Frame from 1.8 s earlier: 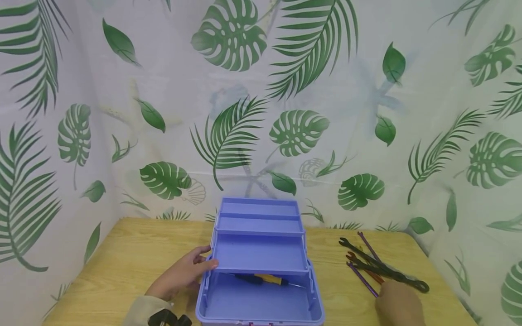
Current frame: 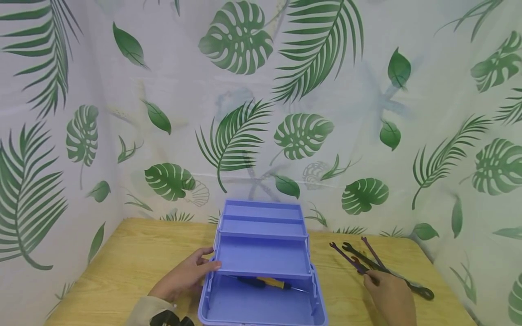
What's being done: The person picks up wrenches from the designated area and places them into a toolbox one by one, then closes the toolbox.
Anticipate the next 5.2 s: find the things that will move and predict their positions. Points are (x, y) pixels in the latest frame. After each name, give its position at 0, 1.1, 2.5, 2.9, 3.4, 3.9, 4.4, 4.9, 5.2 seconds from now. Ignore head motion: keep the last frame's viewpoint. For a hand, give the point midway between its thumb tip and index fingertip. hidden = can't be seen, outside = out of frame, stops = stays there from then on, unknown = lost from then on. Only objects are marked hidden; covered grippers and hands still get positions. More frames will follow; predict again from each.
small purple wrench: (350, 260) (347, 253) (321, 251) (302, 256) (285, 260) (278, 263) (273, 266) stops
right hand: (365, 268) (363, 260) (339, 252) (323, 254) (309, 255) (300, 256) (296, 257) stops

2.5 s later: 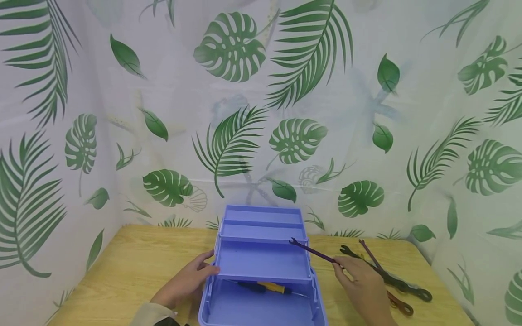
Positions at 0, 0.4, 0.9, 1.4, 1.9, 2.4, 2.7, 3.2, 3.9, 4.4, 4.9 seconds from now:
small purple wrench: (318, 254) (299, 259) (282, 263) (275, 267) (271, 270) (269, 271) stops
right hand: (335, 254) (320, 256) (305, 258) (297, 259) (293, 260) (292, 261) (291, 263) (291, 263) (310, 258) (317, 254) (320, 253)

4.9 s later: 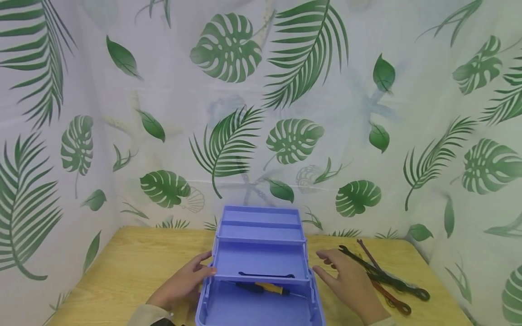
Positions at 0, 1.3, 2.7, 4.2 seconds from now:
right hand: (318, 253) (332, 252) (381, 269) (382, 268)

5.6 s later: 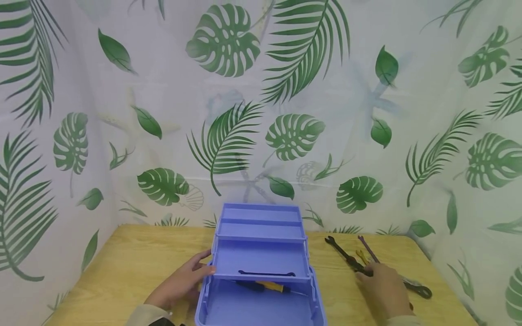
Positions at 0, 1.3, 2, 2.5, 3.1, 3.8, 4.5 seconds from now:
large black wrench: (352, 261) (348, 242) (334, 234) (316, 241) (287, 257) (276, 261) (272, 263)
right hand: (361, 265) (359, 245) (351, 239) (337, 245) (312, 253) (300, 253) (297, 254)

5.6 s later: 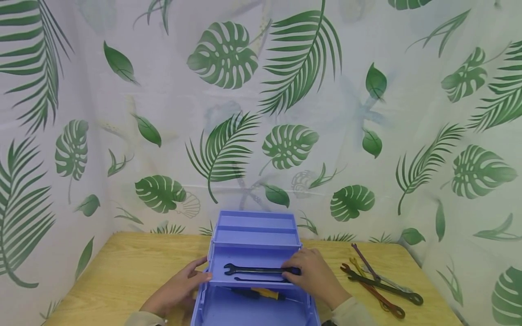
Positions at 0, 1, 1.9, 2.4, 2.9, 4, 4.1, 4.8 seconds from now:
right hand: (288, 263) (290, 261) (366, 252) (371, 269) (373, 271) (378, 265) (377, 265) (371, 270)

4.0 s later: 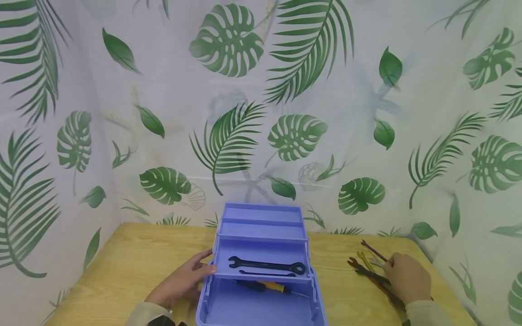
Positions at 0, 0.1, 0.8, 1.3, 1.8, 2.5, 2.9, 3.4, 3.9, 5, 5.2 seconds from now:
small pink-purple wrench: (379, 254) (379, 255) (371, 263) (360, 265) (359, 265) (354, 250) (350, 243) (340, 241) (319, 249) (278, 269) (275, 268)
right hand: (386, 260) (385, 260) (379, 265) (368, 270) (368, 271) (363, 252) (360, 244) (352, 241) (333, 247) (299, 258) (297, 257)

